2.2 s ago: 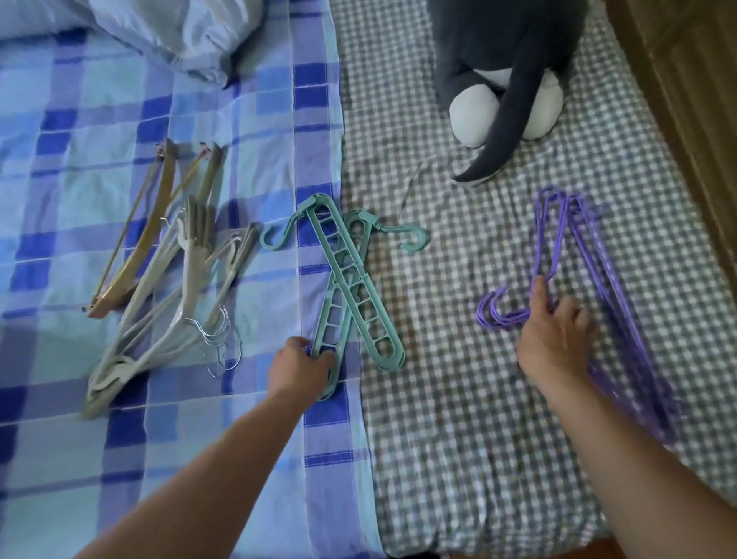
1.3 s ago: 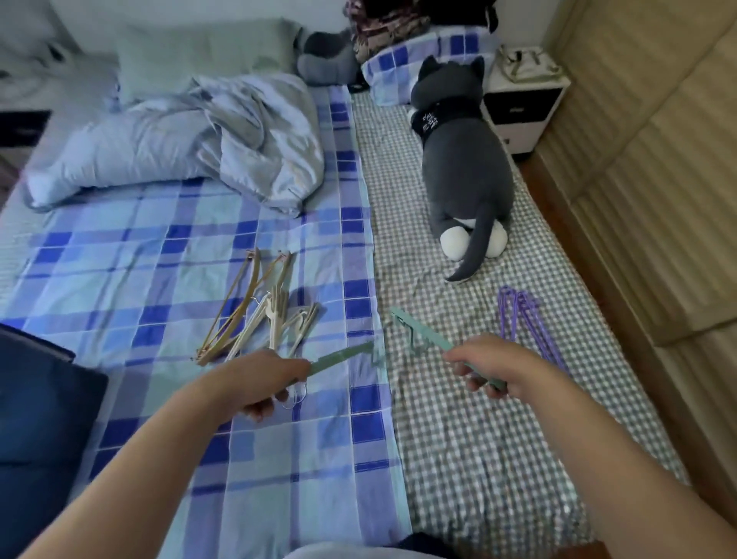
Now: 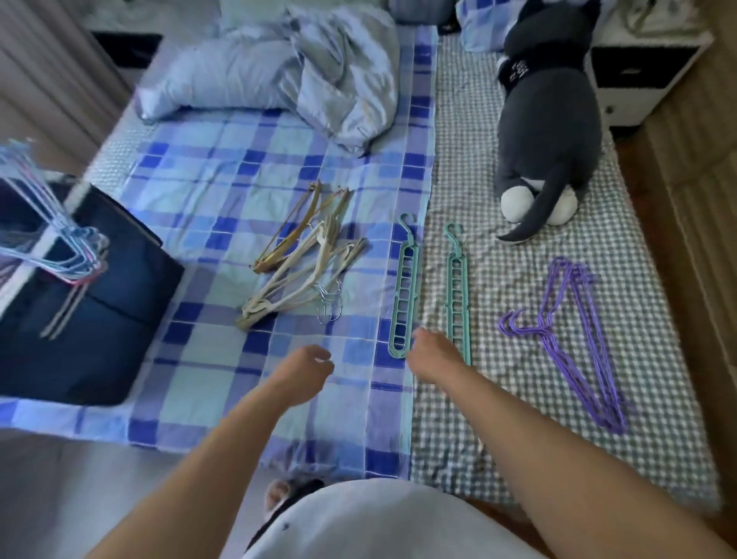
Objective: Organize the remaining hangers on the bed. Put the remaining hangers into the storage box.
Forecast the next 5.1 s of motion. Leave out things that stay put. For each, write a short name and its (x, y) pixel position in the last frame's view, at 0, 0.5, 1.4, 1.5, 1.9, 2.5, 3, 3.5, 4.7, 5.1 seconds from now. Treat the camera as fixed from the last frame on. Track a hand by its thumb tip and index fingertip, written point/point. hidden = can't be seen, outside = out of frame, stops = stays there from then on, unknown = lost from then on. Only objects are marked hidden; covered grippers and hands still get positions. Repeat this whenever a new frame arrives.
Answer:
bunch of blue hangers: (52, 219) (52, 219) (52, 219) (52, 219) (18, 208) (60, 182) (191, 324) (195, 320) outside outside
bunch of pink and teal hangers: (58, 240) (58, 240) (58, 240) (58, 240) (9, 204) (32, 194) (163, 337) (162, 323) (16, 330) (16, 330)
left hand: (327, 367)/(328, 357) (99, 470)/(117, 456) outside outside outside outside outside outside outside outside
right hand: (415, 353)/(417, 341) (220, 408)/(225, 416) outside outside outside outside (129, 333)/(141, 339) (142, 330)/(166, 330) outside outside

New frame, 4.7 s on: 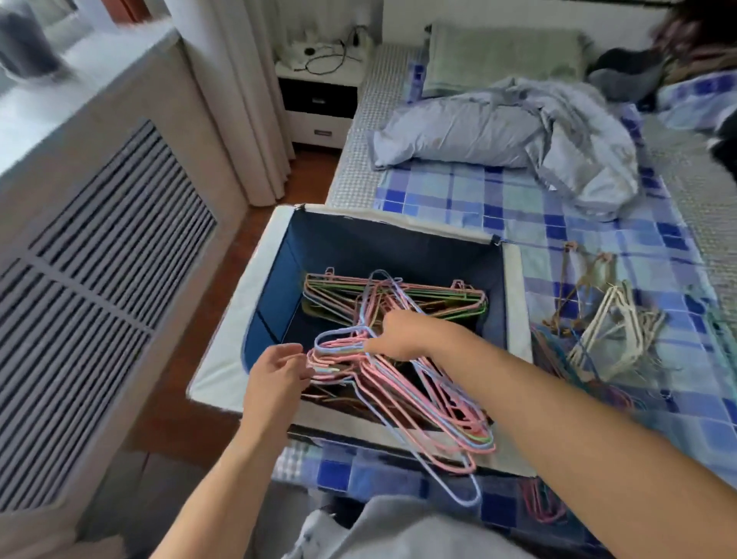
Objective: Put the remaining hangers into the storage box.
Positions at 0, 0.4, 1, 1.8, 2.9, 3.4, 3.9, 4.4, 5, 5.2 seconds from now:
bundle of mostly pink hangers: (391, 380) (367, 380) (352, 362) (398, 336) (256, 271) (236, 297) (214, 282) (181, 259) (195, 290) (192, 293)
bundle of lavender, pink and green hangers: (403, 371) (375, 370) (362, 352) (408, 326) (288, 268) (274, 293) (263, 301) (224, 284) (240, 287) (233, 289)
left hand: (299, 362)/(305, 351) (259, 360)/(268, 349) (254, 348)/(265, 339) (263, 338)/(275, 334) (253, 230)/(261, 215) (215, 251)/(257, 235) (203, 188)/(252, 170) (214, 181)/(225, 184) (204, 217)/(248, 200) (214, 227)/(246, 220)
right hand: (363, 341)/(383, 349) (388, 392)/(401, 389) (352, 406)/(375, 402) (387, 367)/(392, 367) (282, 312)/(274, 276) (304, 206)/(278, 219) (99, 358)/(14, 166) (121, 188)/(125, 167) (112, 166)/(170, 143) (112, 173)/(128, 129)

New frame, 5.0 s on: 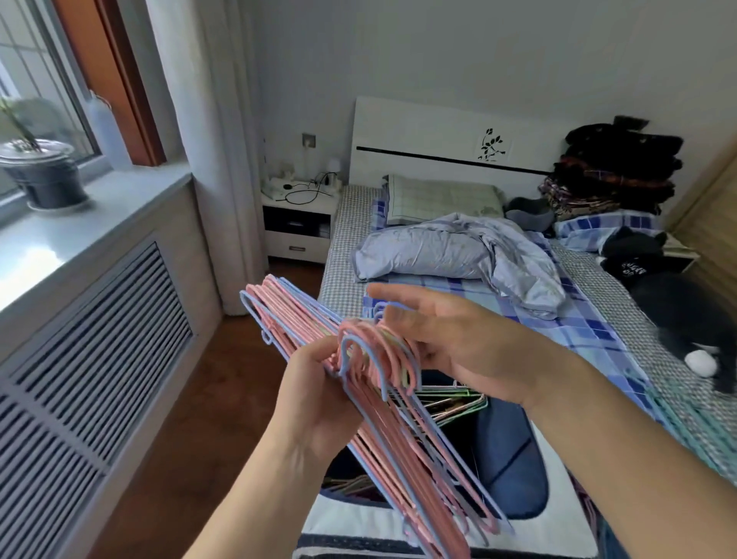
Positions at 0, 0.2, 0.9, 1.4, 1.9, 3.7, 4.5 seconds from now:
bundle of mostly pink hangers: (363, 398) (367, 400) (355, 412) (356, 419) (343, 428) (292, 457) (376, 406)
bundle of lavender, pink and green hangers: (403, 392) (403, 394) (400, 405) (403, 412) (411, 407) (433, 387) (444, 406)
left hand: (365, 341)/(393, 327) (371, 348)/(400, 342) (376, 378)/(402, 362) (374, 389)/(392, 363) (341, 382)/(356, 357) (283, 405)/(306, 381) (388, 368)/(382, 335)
right hand: (383, 318)/(360, 294) (382, 322)/(355, 290) (397, 338)/(369, 315) (390, 358)/(361, 313) (412, 332)/(392, 306) (408, 319)/(396, 310) (392, 346)/(376, 329)

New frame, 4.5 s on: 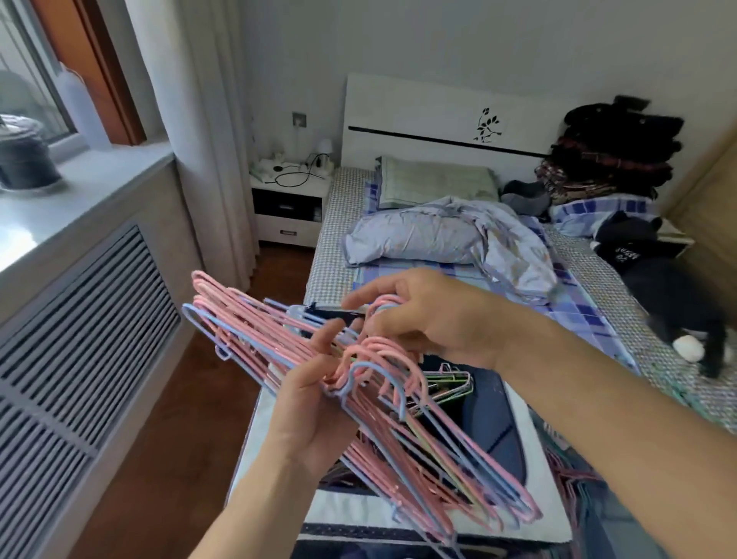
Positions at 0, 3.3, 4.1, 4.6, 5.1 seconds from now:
bundle of mostly pink hangers: (340, 398) (367, 379) (457, 327) (448, 319) (480, 250)
bundle of lavender, pink and green hangers: (409, 398) (390, 386) stops
left hand: (354, 358)/(348, 323) (338, 314)/(338, 298) (452, 284)/(420, 253) (497, 207)/(507, 198) (546, 177)/(544, 167)
right hand: (355, 336)/(341, 317) (393, 366)/(378, 364) (476, 316)/(459, 306) (477, 293)/(463, 255) (444, 295)/(489, 239)

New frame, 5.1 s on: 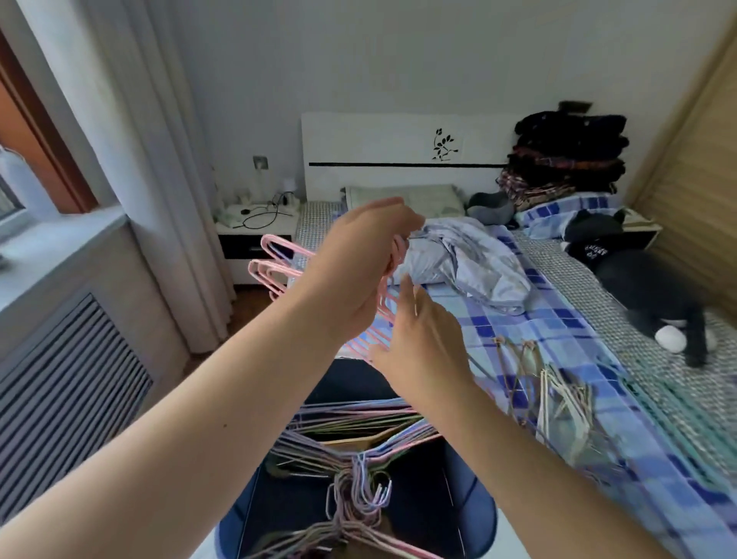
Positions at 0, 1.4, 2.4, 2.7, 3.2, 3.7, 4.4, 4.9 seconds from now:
bunch of blue hangers: (548, 477) (548, 477) (548, 477) (548, 477) (548, 477) (548, 477) (573, 518) (593, 501)
bunch of pink and teal hangers: (539, 479) (539, 479) (539, 479) (539, 479) (539, 479) (539, 479) (536, 507) (575, 509)
bundle of mostly pink hangers: (357, 311) (367, 546) outside outside (388, 522) stops
left hand: (418, 223)/(417, 211) (343, 500)/(348, 486) (333, 488)/(342, 482) (341, 480)/(350, 462) (334, 481)/(349, 466) (543, 485)/(558, 477) (580, 523)/(559, 518) (597, 497)/(602, 492)
right hand: (369, 344)/(408, 277) (388, 509)/(382, 504) (397, 539)/(391, 512) (397, 533)/(393, 516) (407, 486)/(393, 455) outside (583, 521)/(579, 517) (609, 500)/(595, 492)

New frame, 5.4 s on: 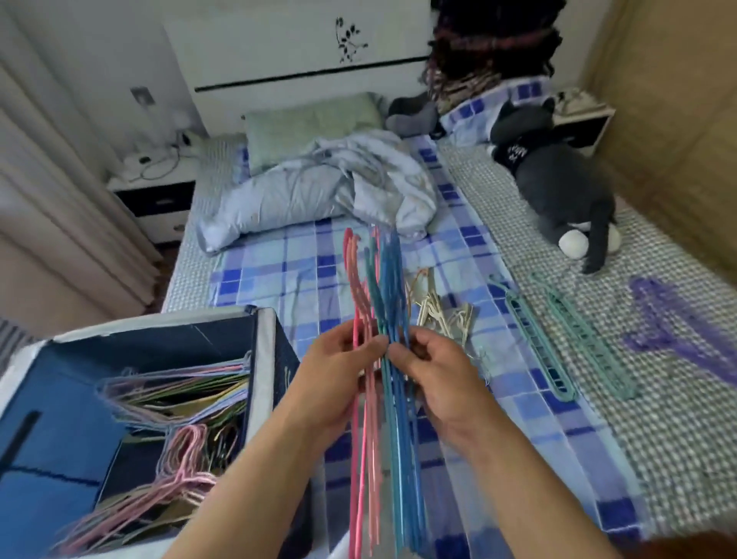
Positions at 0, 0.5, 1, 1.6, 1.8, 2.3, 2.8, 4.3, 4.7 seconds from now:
bunch of blue hangers: (398, 369) outside outside outside outside outside (63, 404) (5, 425) (15, 488)
bunch of pink and teal hangers: (366, 375) (138, 362) outside outside outside outside outside outside outside
left hand: (382, 339)/(395, 330) (49, 341)/(76, 319) outside outside outside outside outside outside outside
right hand: (385, 344)/(374, 334) (22, 363)/(43, 335) outside (2, 342)/(35, 329) (10, 320)/(18, 313) (16, 324)/(32, 322) (116, 357)/(143, 360) (62, 380)/(52, 378) (47, 495)/(67, 475)

